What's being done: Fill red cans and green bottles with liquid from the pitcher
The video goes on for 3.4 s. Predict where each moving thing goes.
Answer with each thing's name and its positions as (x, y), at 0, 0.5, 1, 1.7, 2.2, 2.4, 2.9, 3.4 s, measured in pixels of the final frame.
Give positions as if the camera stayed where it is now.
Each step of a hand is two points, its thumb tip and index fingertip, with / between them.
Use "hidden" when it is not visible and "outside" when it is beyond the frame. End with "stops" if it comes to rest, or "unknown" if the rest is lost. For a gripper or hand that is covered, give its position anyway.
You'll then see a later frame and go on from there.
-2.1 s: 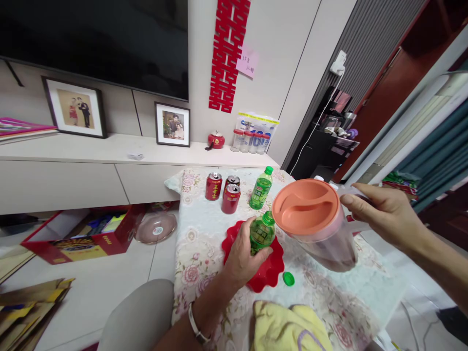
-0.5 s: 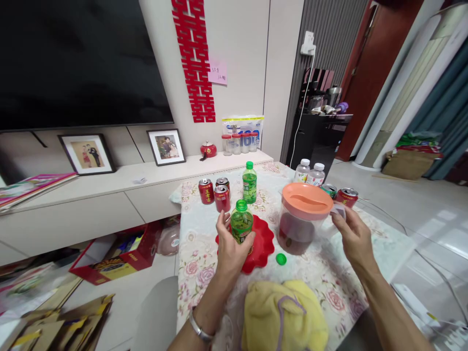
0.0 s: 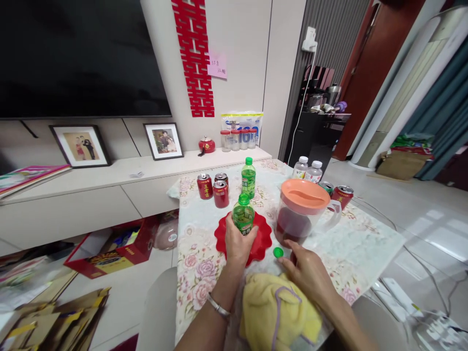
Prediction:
green bottle cap: (278, 253) (277, 252) (257, 206) (245, 199) stops
right hand: (281, 257)/(280, 245) (276, 256)/(275, 251) (258, 210)/(254, 201) (247, 201)/(238, 201) (244, 205)/(241, 197) (244, 203)/(248, 204) (241, 203)/(246, 199) (243, 202)/(246, 205)

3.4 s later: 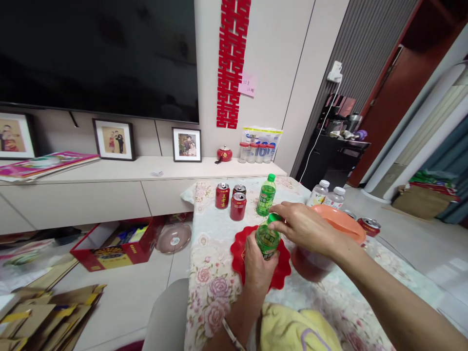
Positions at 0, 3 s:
yellow towel with purple trim: (296, 331) (290, 244)
right hand: (273, 222)/(274, 224) (291, 249)/(293, 222)

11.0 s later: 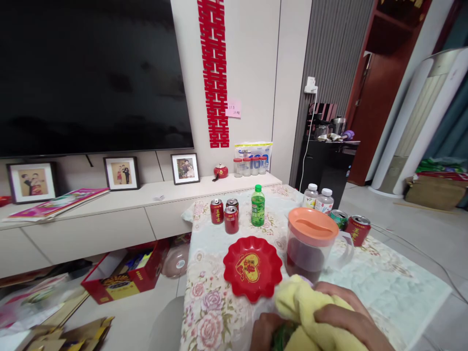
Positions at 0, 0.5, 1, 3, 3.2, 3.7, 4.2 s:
green plastic bottle: hidden hidden (243, 283) (235, 281) (235, 278) (259, 297) (254, 297)
green bottle cap: hidden hidden (236, 242) (224, 241) (224, 236) (254, 251) (253, 265)
yellow towel with purple trim: hidden (307, 296) (274, 305) (268, 304) (268, 303) (289, 300) (282, 304)

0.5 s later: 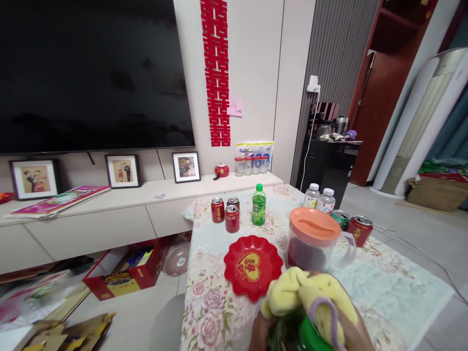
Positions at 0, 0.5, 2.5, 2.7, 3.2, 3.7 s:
green plastic bottle: hidden (244, 282) (235, 280) (236, 277) (260, 296) (255, 296)
green bottle cap: hidden (237, 240) (225, 240) (225, 234) (256, 250) (254, 264)
yellow towel with purple trim: (309, 295) (275, 304) (269, 303) (269, 302) (290, 299) (283, 304)
right hand: (316, 292)/(312, 286) (271, 296)/(266, 275) (267, 296)/(264, 272) (265, 296)/(261, 273) (287, 298)/(285, 271) (278, 319)/(283, 292)

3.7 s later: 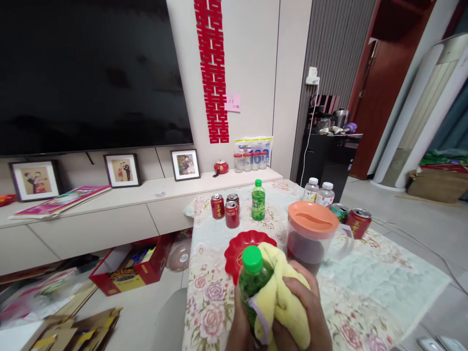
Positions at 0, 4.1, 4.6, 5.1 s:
green plastic bottle: (253, 288) (245, 276) (234, 277) (221, 278)
green bottle cap: (252, 257) (239, 236) (225, 235) (209, 234)
yellow towel with purple trim: (281, 294) (272, 291) (277, 296) (258, 318)
left hand: (263, 282)/(263, 266) (255, 292)/(242, 269) unknown
right hand: (276, 309)/(280, 283) (267, 302)/(269, 267) (268, 321)/(275, 290) (252, 344)/(249, 327)

